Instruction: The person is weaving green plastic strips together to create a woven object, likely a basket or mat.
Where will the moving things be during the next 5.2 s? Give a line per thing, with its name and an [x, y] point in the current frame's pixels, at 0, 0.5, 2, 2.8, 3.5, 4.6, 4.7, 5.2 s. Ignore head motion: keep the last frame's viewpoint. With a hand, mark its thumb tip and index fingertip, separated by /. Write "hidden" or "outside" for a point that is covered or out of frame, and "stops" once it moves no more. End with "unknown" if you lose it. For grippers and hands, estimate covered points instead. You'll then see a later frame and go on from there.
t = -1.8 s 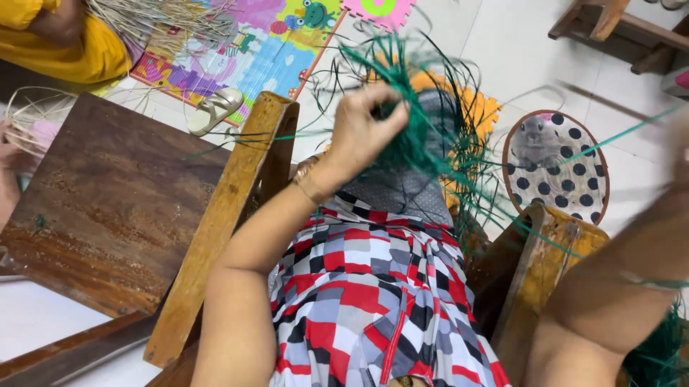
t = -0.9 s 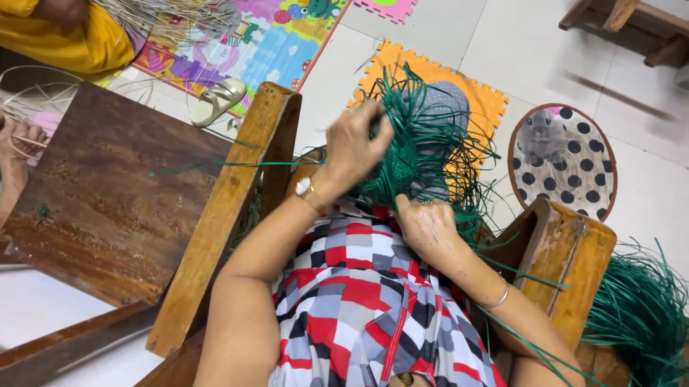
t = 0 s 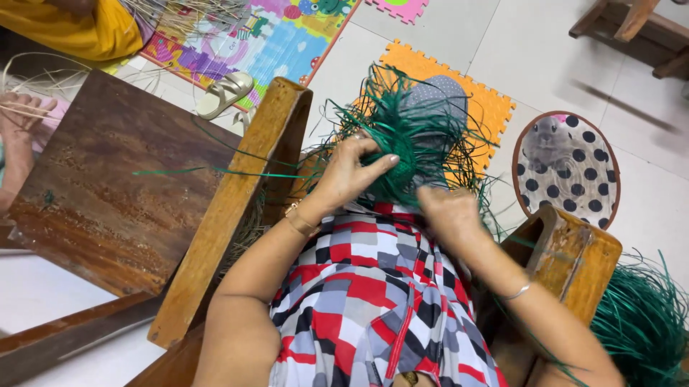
green woven piece with loose strips: [398, 157] [399, 155] [421, 174] [400, 176] [411, 179] [397, 178] [398, 179] [395, 188]
left hand: [395, 157]/[369, 168] [398, 161]/[374, 167] [429, 186]/[410, 181] [376, 170]/[367, 176] [396, 180]/[389, 177] [373, 186]/[376, 188] [378, 189]/[379, 191] [397, 203]/[387, 205]
right hand: [433, 202]/[430, 200] [494, 211]/[498, 158] [329, 222]/[331, 218] [385, 193]/[409, 181] [396, 205]/[398, 205] [398, 206]/[401, 201] [401, 213]/[407, 200] [392, 187]/[388, 173]

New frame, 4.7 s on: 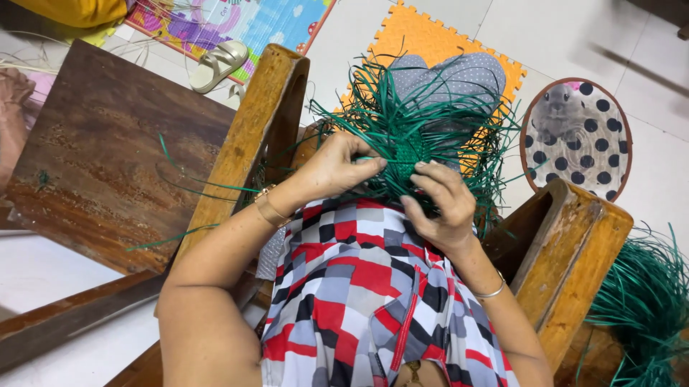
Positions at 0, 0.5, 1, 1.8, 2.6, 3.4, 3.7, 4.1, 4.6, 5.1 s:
green woven piece with loose strips: [402, 156] [398, 166] [405, 170] [413, 169] [411, 169] [404, 166] [409, 167] [410, 165] [417, 162] [420, 166]
left hand: [380, 166]/[382, 168] [401, 181]/[390, 184] [397, 164]/[404, 169] [409, 172]/[410, 169] [404, 174]/[408, 168] [403, 174]/[397, 175] [396, 166]/[401, 163] [397, 171]/[397, 165] [407, 165]/[408, 157] [408, 168]/[414, 162]
right hand: [405, 193]/[411, 178] [395, 166]/[391, 150] [401, 195]/[405, 197] [415, 186]/[418, 186] [422, 152]/[421, 149] [402, 161]/[406, 160] [400, 201]/[406, 202] [382, 208]/[385, 209] [423, 182]/[428, 185] [418, 181]/[420, 178]

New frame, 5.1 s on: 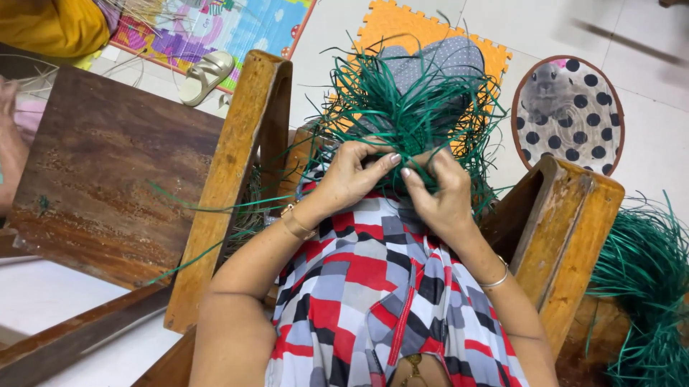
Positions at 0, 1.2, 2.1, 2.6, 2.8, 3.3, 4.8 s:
left hand: [396, 158]/[401, 152] [391, 163]/[394, 155] [386, 161]/[386, 156] [393, 158]/[393, 149] [395, 160]/[397, 150] [405, 151]/[402, 151] [389, 156]/[396, 159]
right hand: [407, 170]/[409, 167] [408, 163]/[409, 159] [643, 117]/[646, 104] [397, 159]/[396, 144] [400, 153]/[402, 143] [517, 106]/[502, 113] [391, 146]/[397, 144]

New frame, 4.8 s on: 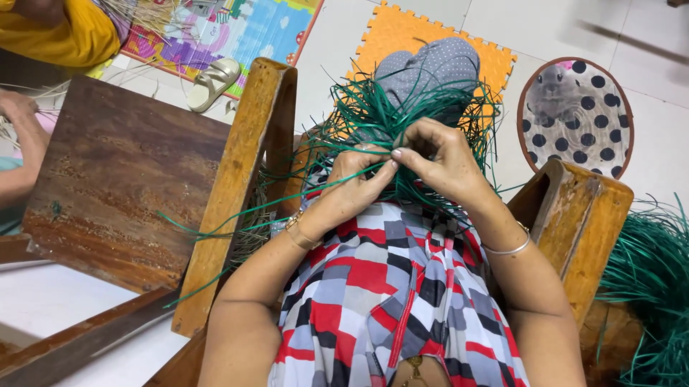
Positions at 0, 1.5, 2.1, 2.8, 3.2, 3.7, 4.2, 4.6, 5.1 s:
left hand: [395, 160]/[402, 163] [400, 157]/[402, 156] [396, 160]/[398, 156] [392, 154]/[396, 151] [393, 158]/[395, 151] [393, 159]/[396, 155] [394, 163]/[398, 161] [384, 157]/[385, 159] [385, 154]/[378, 156]
right hand: [396, 151]/[402, 148] [407, 142]/[407, 146] [399, 154]/[402, 149] [392, 195]/[393, 193] [393, 172]/[404, 179] [393, 177]/[399, 175] [405, 150]/[403, 154] [480, 112]/[478, 101] [589, 200]/[475, 225]

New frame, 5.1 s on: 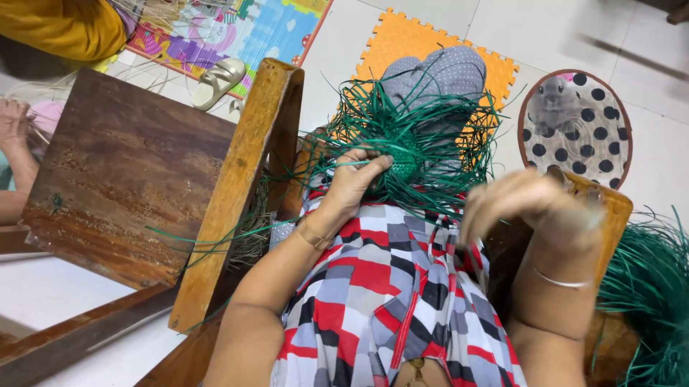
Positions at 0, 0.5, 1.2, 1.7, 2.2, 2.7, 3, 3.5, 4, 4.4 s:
right hand: [594, 207]/[479, 230] [463, 223]/[466, 223] [397, 162]/[385, 150] [397, 184]/[403, 185] [566, 170]/[517, 200] [262, 366]/[258, 354] [357, 199]/[349, 175] [394, 175]/[403, 169] [395, 173]/[399, 172] [420, 184]/[415, 183]

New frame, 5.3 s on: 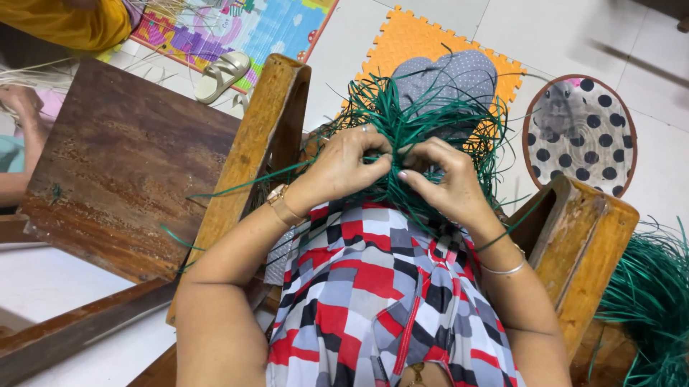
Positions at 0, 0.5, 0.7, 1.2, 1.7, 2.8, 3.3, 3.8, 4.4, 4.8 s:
left hand: [393, 159]/[391, 160] [390, 160]/[392, 163] [390, 159]/[395, 160] [397, 164]/[397, 159] [396, 155]/[402, 152] [400, 162]/[405, 150] [398, 164]/[405, 151] [402, 164]/[410, 148] [402, 159]/[393, 156] [410, 158]/[406, 154]
right hand: [402, 172]/[404, 160] [397, 165]/[398, 166] [402, 169]/[397, 169] [409, 145]/[410, 142] [402, 182]/[400, 181] [406, 155]/[409, 154] [405, 160]/[401, 159] [406, 154]/[410, 155] [630, 143]/[660, 137] [426, 150]/[412, 152]

